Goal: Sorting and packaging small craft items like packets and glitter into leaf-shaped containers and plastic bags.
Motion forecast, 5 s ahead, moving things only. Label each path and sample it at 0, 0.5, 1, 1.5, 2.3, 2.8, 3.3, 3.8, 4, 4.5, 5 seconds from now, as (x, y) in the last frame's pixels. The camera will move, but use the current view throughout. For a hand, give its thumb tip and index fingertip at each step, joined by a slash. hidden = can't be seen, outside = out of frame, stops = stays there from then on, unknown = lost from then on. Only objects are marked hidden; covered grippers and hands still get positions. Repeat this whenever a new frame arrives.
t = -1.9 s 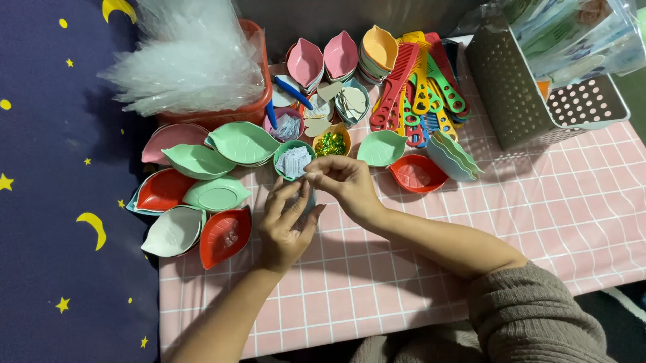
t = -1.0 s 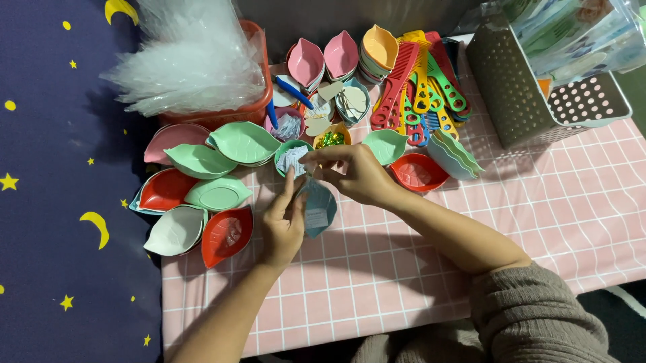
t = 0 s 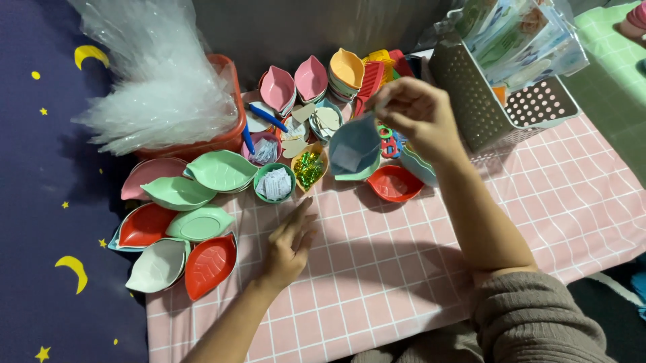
bagged blue leaf dish: (354, 146) (541, 55) (536, 80) (508, 93) (521, 112) stops
clear plastic bag: hidden hidden hidden hidden hidden hidden hidden (237, 97) (273, 136) (318, 235) (317, 253)
left hand: (313, 230)/(308, 200) (314, 230)/(318, 212) (316, 230)/(320, 214) (316, 230)/(322, 215) (318, 231)/(324, 220) (323, 240)/(329, 235) (349, 288)/(351, 279) (345, 272)/(351, 263) (319, 241)/(326, 227) (293, 221)/(300, 205) (297, 220)/(293, 219)
right hand: (373, 116)/(376, 101) (598, 32)/(607, 15) (575, 55)/(570, 42) (523, 80)/(518, 73) (426, 98)/(423, 96) (300, 142)/(300, 137) (231, 117)/(230, 121) (270, 85)/(272, 86) (311, 126)/(311, 118) (329, 215)/(327, 195) (320, 217)/(322, 216)

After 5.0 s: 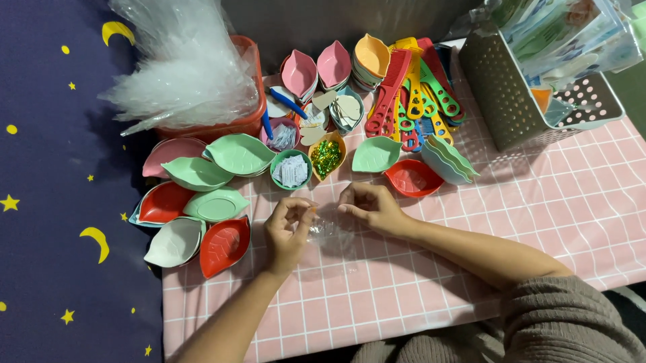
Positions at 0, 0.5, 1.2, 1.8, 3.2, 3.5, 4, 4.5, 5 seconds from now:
clear plastic bag: (330, 242) (338, 252) (330, 263) (314, 255) (333, 231) (337, 238) (336, 236) stops
green leaf dish: (376, 154) (376, 154) (376, 154) (376, 154) (387, 134) (331, 155) (321, 173) (319, 195) (324, 196)
left hand: (313, 208)/(308, 206) (323, 217)/(321, 208) (320, 224)/(310, 235) (318, 215)/(304, 221) (319, 211)/(323, 205) (320, 210)/(321, 206) (322, 212)/(316, 200) (318, 209)/(301, 189) (318, 211)/(295, 180)
right hand: (336, 207)/(338, 206) (338, 201)/(336, 199) (335, 230)/(344, 228) (340, 223)/(346, 226) (396, 107)/(385, 105) (332, 136)/(320, 139) (310, 162)/(304, 153) (305, 183)/(303, 179) (315, 173)/(308, 175)

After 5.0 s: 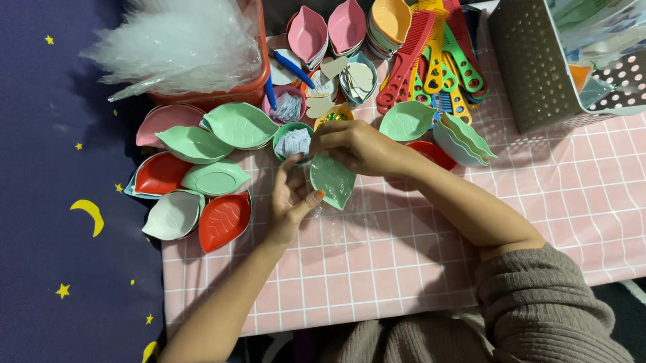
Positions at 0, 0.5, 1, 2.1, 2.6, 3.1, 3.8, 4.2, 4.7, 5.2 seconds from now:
clear plastic bag: (337, 214) (338, 226) (333, 226) (333, 205) (331, 205) (328, 229) (332, 224) (334, 213) (321, 202) (313, 175)
green leaf dish: (331, 179) (344, 198) (340, 198) (330, 183) (328, 177) (342, 195) (339, 190) (335, 184) (321, 187) (313, 160)
small white paper label: hidden hidden hidden (332, 166) (329, 175) (341, 195) (339, 189) (335, 184) (322, 184) (309, 160)
left hand: (323, 190)/(299, 155) (331, 208)/(331, 196) (325, 203)/(329, 188) (319, 186)/(321, 168) (320, 185)/(321, 169) (328, 199)/(336, 186) (327, 196)/(334, 178) (327, 191)/(326, 183) (305, 178)/(306, 156) (299, 172)/(303, 148)
right hand: (322, 151)/(314, 153) (315, 130)/(312, 127) (301, 141)/(303, 130) (323, 160)/(319, 161) (322, 147)/(315, 148) (337, 120)/(338, 123) (340, 119)/(339, 115) (331, 122)/(328, 116) (327, 184)/(301, 153) (321, 140)/(308, 129)

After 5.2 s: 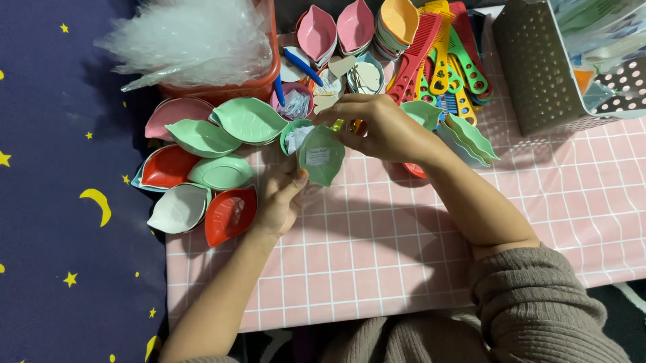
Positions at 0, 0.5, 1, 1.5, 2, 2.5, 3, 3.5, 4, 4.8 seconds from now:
clear plastic bag: (322, 171) (324, 178) (327, 179) (355, 178) (364, 169) (376, 188) (374, 194) (367, 188) (376, 200) (372, 202)
green leaf dish: (322, 156) (324, 176) (328, 177) (357, 181) (364, 173) (376, 190) (375, 198) hidden hidden (373, 204)
small white paper label: (318, 156) (323, 177) (327, 178) (353, 183) (365, 177) (379, 192) hidden hidden hidden (374, 213)
left hand: (308, 169)/(311, 145) (305, 168)/(312, 148) (307, 172)/(313, 149) (349, 164)/(349, 146) (348, 152)/(354, 138) (364, 164)/(362, 161) (363, 170)/(367, 168) (357, 164)/(357, 156) (354, 162)/(345, 156) (365, 184)/(358, 185)
right hand: (332, 137)/(319, 125) (327, 147)/(314, 145) (323, 153)/(322, 136) (357, 153)/(355, 150) (385, 128)/(366, 122) (374, 143)/(361, 156) (365, 166)/(364, 176) (362, 164)/(361, 168) (354, 177)/(357, 177) (366, 173)/(355, 177)

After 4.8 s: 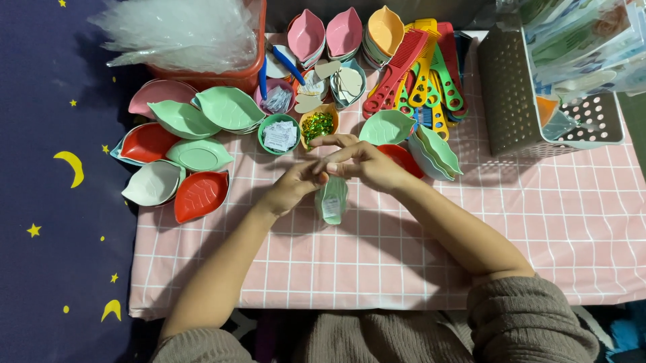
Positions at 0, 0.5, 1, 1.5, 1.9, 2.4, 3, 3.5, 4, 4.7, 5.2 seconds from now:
clear plastic bag: (331, 198) (334, 201) (322, 195) (309, 198) (310, 193) (313, 190) (308, 186) (309, 185) (305, 199) (303, 181) (302, 180)
green leaf dish: (331, 199) (335, 204) (323, 199) (311, 201) (310, 197) (314, 192) (310, 189) (310, 188) (307, 201) (304, 182) (304, 181)
small white paper label: (331, 208) (337, 212) (327, 207) (314, 209) (314, 206) (319, 201) (313, 198) (315, 196) (310, 210) (311, 188) (309, 187)
gold twist tie: hidden hidden hidden hidden hidden (309, 141) (301, 148) (299, 154) (301, 165) (291, 149) (288, 147)
left hand: (328, 180)/(322, 180) (331, 183)/(335, 179) (313, 171)/(320, 174) (303, 175)/(311, 178) (301, 170)/(309, 174) (297, 168)/(306, 166) (297, 163)/(307, 159) (298, 161)/(309, 159) (300, 176)/(309, 177) (288, 161)/(289, 155) (285, 160)/(283, 151)
right hand: (326, 168)/(316, 171) (321, 170)/(323, 173) (325, 135)/(324, 132) (310, 134)/(313, 130) (318, 122)/(317, 120) (304, 147)/(307, 141) (303, 152)/(304, 149) (303, 151)/(305, 150) (309, 159)/(310, 166) (294, 145)/(298, 145) (291, 152)/(292, 153)

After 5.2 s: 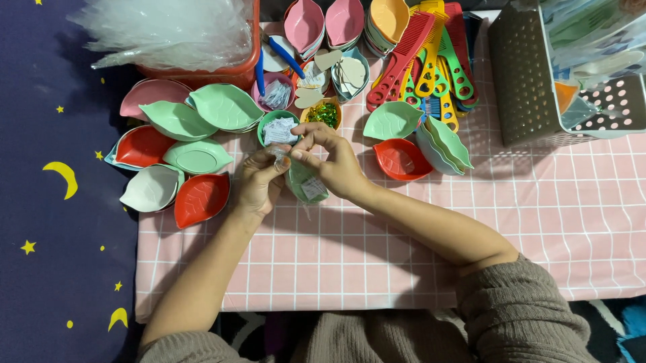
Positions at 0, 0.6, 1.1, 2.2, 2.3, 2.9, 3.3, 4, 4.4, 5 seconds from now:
clear plastic bag: (305, 180) (304, 188) (300, 198) (295, 162) (295, 163) (288, 171) (286, 169) (289, 172) (291, 177) (290, 169)
green leaf dish: (307, 182) (305, 191) (301, 201) (295, 164) (295, 165) (286, 174) stops
small white paper label: (313, 188) (310, 196) (303, 207) hidden hidden hidden hidden hidden hidden hidden
gold twist tie: (290, 148) (291, 163) (285, 161) (298, 141) (301, 142) (301, 147) stops
left hand: (286, 160)/(284, 150) (290, 169)/(285, 142) (300, 174)/(294, 139) (305, 167)/(280, 144) (303, 167)/(293, 147) (293, 166)/(298, 149) (289, 160)/(293, 155) (294, 162)/(298, 155) (303, 164)/(301, 155) (296, 161)/(297, 147)
right hand: (292, 153)/(294, 154) (293, 169)/(292, 162) (290, 183)/(281, 160) (298, 140)/(297, 135) (301, 139)/(301, 135) (300, 141)/(301, 136) (297, 150)/(296, 146) (297, 147)/(296, 144) (297, 146)/(295, 144) (298, 144)/(295, 133)

